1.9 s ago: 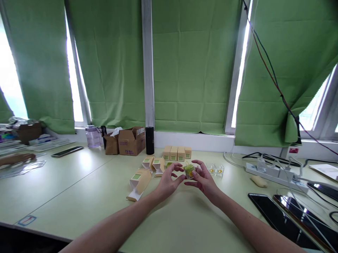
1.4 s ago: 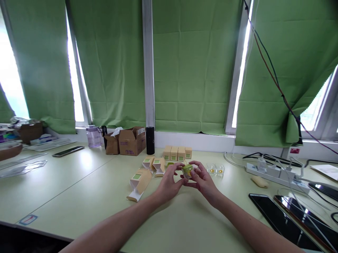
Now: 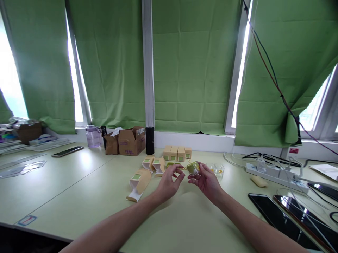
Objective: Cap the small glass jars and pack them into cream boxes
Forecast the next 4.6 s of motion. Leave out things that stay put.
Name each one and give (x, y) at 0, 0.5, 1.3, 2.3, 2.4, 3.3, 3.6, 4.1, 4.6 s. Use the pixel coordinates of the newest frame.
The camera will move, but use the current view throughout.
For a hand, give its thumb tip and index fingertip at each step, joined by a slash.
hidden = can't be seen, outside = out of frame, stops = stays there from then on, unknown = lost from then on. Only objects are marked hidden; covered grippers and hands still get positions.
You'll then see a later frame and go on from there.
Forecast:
small glass jar with green lid: (193, 169) (188, 173) (182, 176) (182, 185) stops
cream carton with green label: (139, 184) (139, 184) (139, 184) (139, 184) (139, 184) (157, 181) (175, 165) (195, 152) (201, 157)
left hand: (183, 173)/(183, 168) (189, 181)/(184, 164) (183, 182)/(184, 170) (161, 159)/(160, 153) (154, 161)/(152, 154) (158, 180)/(161, 162) (173, 163)/(176, 149) (190, 162)/(191, 151) (190, 165)/(189, 152)
right hand: (199, 164)/(196, 164) (190, 175)/(194, 162) (193, 174)/(195, 169) (193, 178)/(193, 174) (193, 178)/(193, 174) (195, 174)/(195, 170) (194, 170)/(194, 166) (189, 176)/(194, 157) (199, 165)/(197, 154)

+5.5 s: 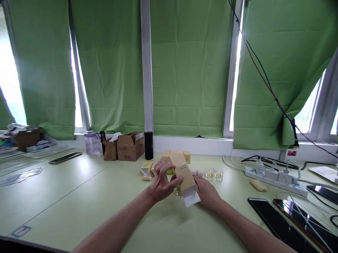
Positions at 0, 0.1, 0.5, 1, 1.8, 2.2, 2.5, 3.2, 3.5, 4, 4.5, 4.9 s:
cream carton with green label: (185, 176) (185, 177) (182, 169) (182, 168) (184, 171) (184, 171) (183, 171) (183, 172) (184, 172) (185, 173) stops
left hand: (174, 174)/(182, 179) (174, 175)/(182, 180) (178, 175)/(177, 163) (180, 170)/(173, 157) (181, 175)/(180, 163) (184, 181)/(183, 164) (183, 176)/(183, 163) (184, 176)/(183, 165) (185, 177)/(184, 165) (185, 178)/(184, 166) (191, 193)/(184, 162) (191, 191)/(184, 161)
right hand: (194, 189)/(191, 185) (193, 189)/(190, 185) (196, 179)/(193, 175) (194, 178)/(193, 166) (195, 176)/(189, 167) (194, 176)/(188, 166) (191, 178)/(187, 167) (191, 178)/(188, 168) (191, 177)/(188, 168) (191, 176)/(188, 169) (193, 174)/(191, 167) (193, 174)/(191, 167)

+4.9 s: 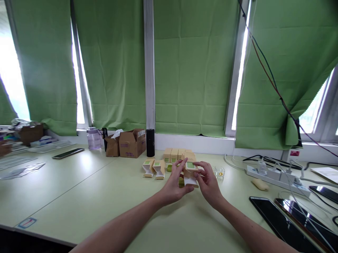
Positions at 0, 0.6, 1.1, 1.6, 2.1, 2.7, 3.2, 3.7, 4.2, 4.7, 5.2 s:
left hand: (194, 188)/(187, 159) (190, 177)/(187, 161) stops

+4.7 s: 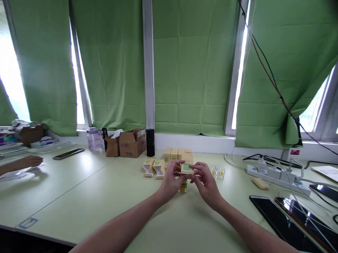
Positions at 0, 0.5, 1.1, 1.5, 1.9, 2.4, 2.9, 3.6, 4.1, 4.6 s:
small glass jar with green lid: (183, 187) (183, 187) (183, 187) (183, 187) (183, 187) (182, 184) (190, 182) (193, 181) stops
cream carton with green label: (186, 168) (186, 168) (186, 167) (187, 158) (181, 159) (171, 158) (178, 171) (182, 175) (182, 176) (183, 178)
left hand: (190, 175)/(184, 163) (189, 175)/(184, 163) (187, 172)/(185, 162) (185, 172)/(184, 157) (180, 165)/(179, 159) (173, 162)/(167, 155) (177, 174)/(175, 167) (184, 181)/(185, 165) (179, 173)/(183, 169) (177, 175)/(183, 166)
right hand: (193, 174)/(190, 167) (194, 174)/(190, 168) (193, 174)/(190, 167) (191, 179)/(187, 167) (188, 189)/(181, 171) (187, 188)/(183, 174) (193, 185)/(190, 176) (195, 187)/(191, 173) (196, 188)/(191, 175) (199, 186)/(195, 175)

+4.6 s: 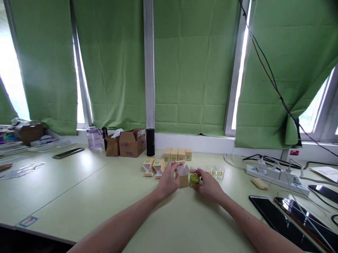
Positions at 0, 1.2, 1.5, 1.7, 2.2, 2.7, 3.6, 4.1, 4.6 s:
small glass jar with green lid: (195, 180) (197, 165) (193, 168) (194, 168) (191, 175) (187, 181) stops
cream carton with green label: (183, 178) (186, 187) (188, 189) stops
left hand: (177, 175)/(183, 165) (181, 172)/(185, 167) (182, 175)/(187, 167) (180, 177)/(187, 167) (178, 181)/(186, 165) (179, 181)/(186, 165) (179, 181)/(186, 165) (178, 176)/(184, 166) (183, 178)/(184, 167)
right hand: (199, 186)/(194, 175) (198, 169)/(200, 160) (195, 172)/(196, 163) (196, 172)/(195, 165) (195, 181)/(193, 172) (192, 178)/(190, 180) (192, 176)/(188, 181) (200, 171)/(195, 170) (198, 173)/(194, 170)

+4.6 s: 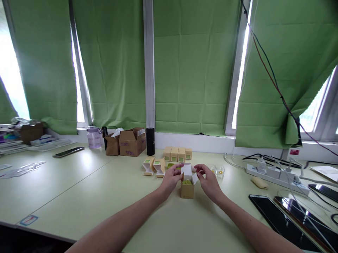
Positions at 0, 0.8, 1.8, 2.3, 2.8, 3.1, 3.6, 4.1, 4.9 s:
left hand: (183, 178)/(185, 166) (186, 179)/(184, 166) (186, 179)/(183, 166) (186, 178)/(183, 169) (185, 178)/(185, 176) (185, 178)/(185, 176) (182, 175)/(183, 177) (182, 181)/(183, 182) (182, 183)/(181, 186)
right hand: (198, 173)/(194, 169) (197, 175)/(194, 170) (191, 177)/(191, 171) (192, 177)/(191, 170) (192, 178)/(191, 171) (195, 177)/(191, 175) (194, 180)/(193, 180) (195, 183)/(194, 183) (195, 186)/(194, 188)

